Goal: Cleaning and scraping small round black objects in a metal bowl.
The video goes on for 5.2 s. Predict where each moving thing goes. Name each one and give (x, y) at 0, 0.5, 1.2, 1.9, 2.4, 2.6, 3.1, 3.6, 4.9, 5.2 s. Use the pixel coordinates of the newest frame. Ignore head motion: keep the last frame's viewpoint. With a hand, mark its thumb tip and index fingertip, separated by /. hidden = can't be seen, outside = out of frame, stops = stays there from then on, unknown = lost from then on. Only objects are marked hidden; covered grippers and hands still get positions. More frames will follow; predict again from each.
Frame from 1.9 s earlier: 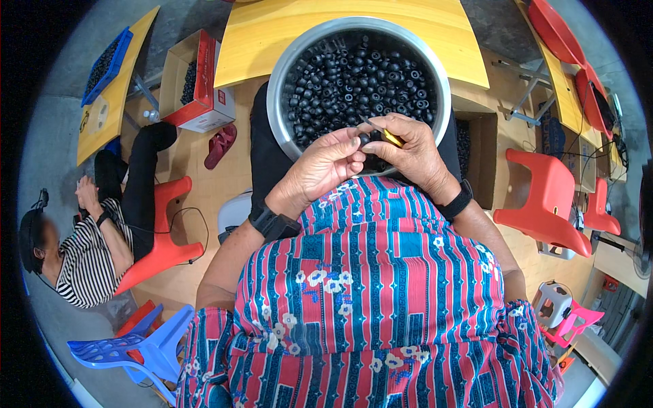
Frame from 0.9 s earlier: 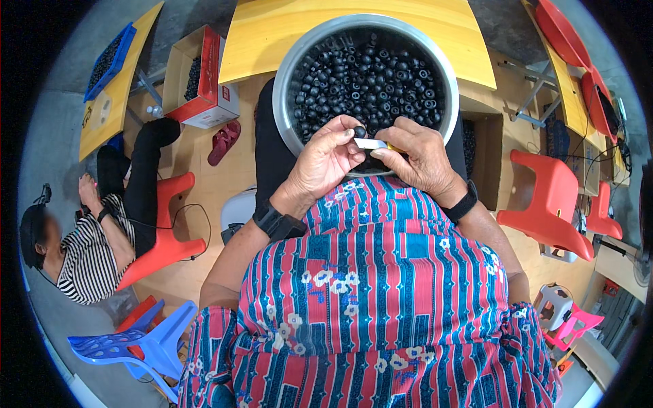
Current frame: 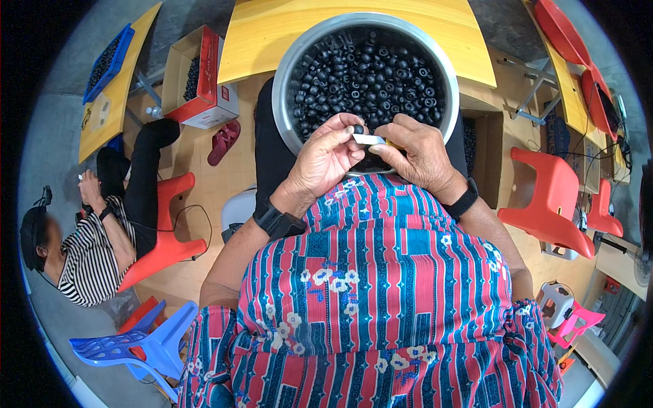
small knife with yellow handle: (381, 141) (382, 139) (381, 133) (374, 147) (378, 144) (375, 151) (380, 137) (381, 137) (410, 112) (402, 128)
left hand: (346, 130)/(357, 122) (347, 129)/(358, 123) (347, 130)/(355, 125) (347, 133)/(357, 125) (348, 130)/(355, 123) (342, 126)/(350, 121) (347, 123)/(358, 117) (347, 124)/(359, 118) (358, 132)/(368, 129) (363, 131)/(375, 128)
right hand: (375, 151)/(381, 137) (377, 151)/(383, 137) (380, 138)/(389, 132) (368, 155)/(358, 124) (372, 156)/(361, 125) (370, 163)/(358, 136) (376, 146)/(381, 132) (378, 146)/(382, 133) (400, 119)/(406, 107) (384, 139)/(383, 122)

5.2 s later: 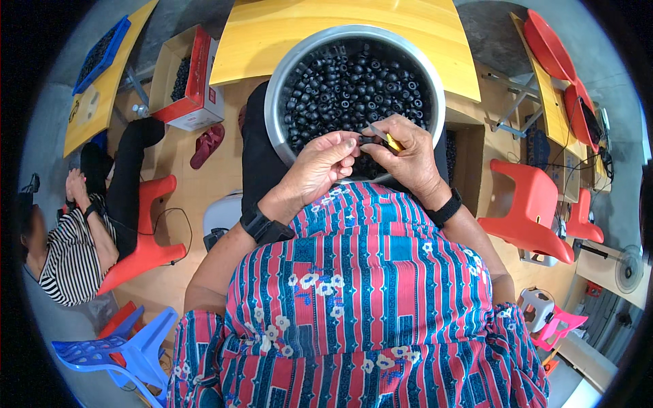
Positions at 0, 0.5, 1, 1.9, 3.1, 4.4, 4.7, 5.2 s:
small knife with yellow handle: (388, 139) (382, 138) (379, 142) (368, 148) (367, 143) (361, 148) (360, 148) (363, 153)
small round black bead: (365, 140) (362, 143) (358, 142) (349, 139) (347, 139) (346, 140) (345, 139) (348, 144)
right hand: (370, 148)/(369, 132) (362, 152)/(362, 135) (359, 154)/(360, 134) (364, 154)/(368, 143) (368, 148)/(370, 143) (361, 154)/(366, 150) (362, 152)/(366, 145) (362, 160)/(373, 154)

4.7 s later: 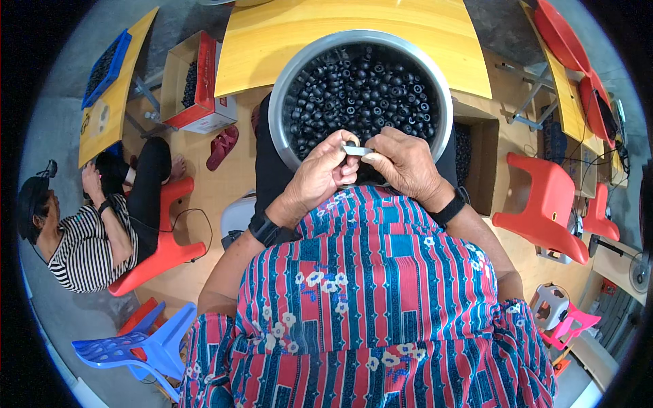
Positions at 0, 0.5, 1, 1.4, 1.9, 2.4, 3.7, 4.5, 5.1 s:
small knife with yellow handle: (366, 152) (368, 158) (374, 167) (390, 144) (402, 126) (397, 129) (389, 151) (379, 158) (380, 155)
small round black bead: (350, 145) (353, 149) (359, 159) (361, 161) hidden hidden hidden hidden hidden
small round black bead: hidden hidden hidden hidden (362, 114) (364, 126) (371, 154) (362, 148) (364, 148)
left hand: (343, 144)/(356, 147) (346, 147)/(359, 150) (351, 157)/(365, 160) (350, 152)/(365, 160) (364, 125)/(365, 105) (361, 130)/(365, 123) (361, 147)/(372, 154) (351, 142)/(367, 152) (356, 144)/(369, 155)
right hand: (368, 157)/(372, 149) (367, 166)/(379, 159) (373, 174)/(384, 168) (391, 152)/(395, 148) (405, 137)/(402, 136) (400, 141)/(397, 138) (374, 162)/(379, 145) (377, 166)/(383, 156) (379, 159)/(384, 151)

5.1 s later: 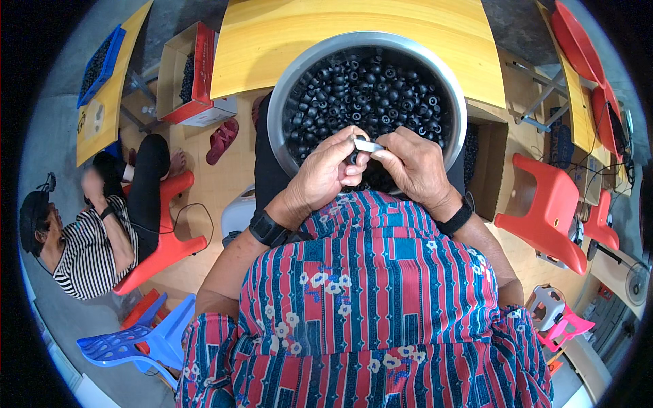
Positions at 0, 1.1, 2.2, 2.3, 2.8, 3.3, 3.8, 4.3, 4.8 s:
small knife with yellow handle: (377, 148) (380, 144) (377, 152) (377, 152) (377, 150) (383, 139) (385, 156) (388, 155) (395, 157)
left hand: (353, 136)/(365, 148) (352, 135)/(366, 143) (356, 138)/(367, 147) (355, 138)/(367, 146) (356, 138)/(368, 146) (356, 138)/(368, 145) (362, 142)/(372, 140) (360, 141)/(375, 142) (349, 127)/(360, 131)
right hand: (376, 151)/(381, 144) (380, 150)/(384, 143) (375, 160)/(381, 150) (375, 160)/(381, 150) (375, 158)/(381, 148) (383, 146)/(385, 139) (383, 155)/(375, 135) (385, 154)/(376, 131) (389, 155)/(385, 139)

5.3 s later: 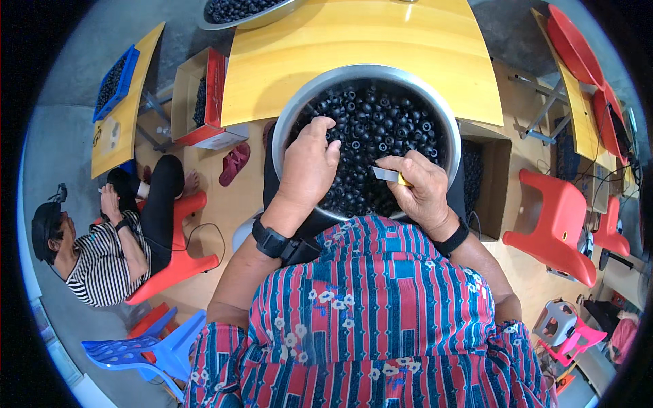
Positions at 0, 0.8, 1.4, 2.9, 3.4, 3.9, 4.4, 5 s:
small knife with yellow handle: (395, 177) (389, 178) (397, 165) (410, 166) (385, 174) (384, 172) (395, 166) (386, 169)
left hand: (335, 143)/(330, 126) (332, 154)/(333, 139) (368, 165)/(371, 158) (373, 170)/(373, 159) (366, 172)/(369, 163) (364, 173)/(368, 164) (370, 175)/(370, 165) (362, 165)/(371, 161)
right hand: (392, 172)/(383, 162) (385, 176)/(376, 165) (377, 171)/(374, 151) (385, 171)/(388, 165) (377, 185)/(385, 169) (379, 179)/(386, 169) (380, 178)/(374, 157) (380, 178)/(384, 167)

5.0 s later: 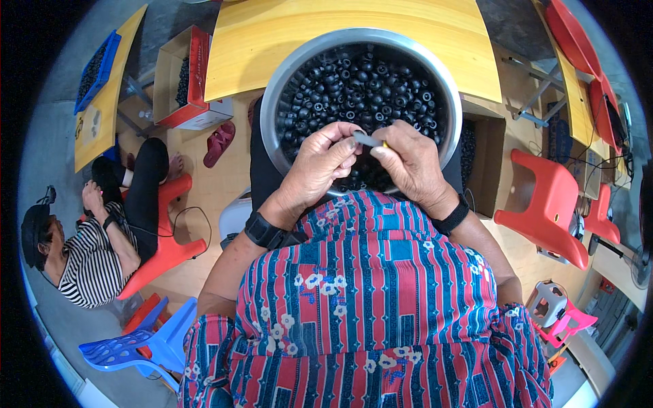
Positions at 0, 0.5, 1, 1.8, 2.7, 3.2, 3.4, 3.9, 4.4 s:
small knife with yellow handle: (379, 143) (375, 146) (373, 138) (385, 148) (376, 148) (375, 148) (371, 142) (392, 128) (383, 151)
right hand: (371, 152)/(376, 141) (368, 156)/(374, 143) (373, 146)/(380, 140) (369, 152)/(368, 135) (368, 158)/(377, 144) (367, 156)/(377, 144) (367, 151)/(376, 145) (377, 138)/(380, 123) (372, 150)/(368, 137)

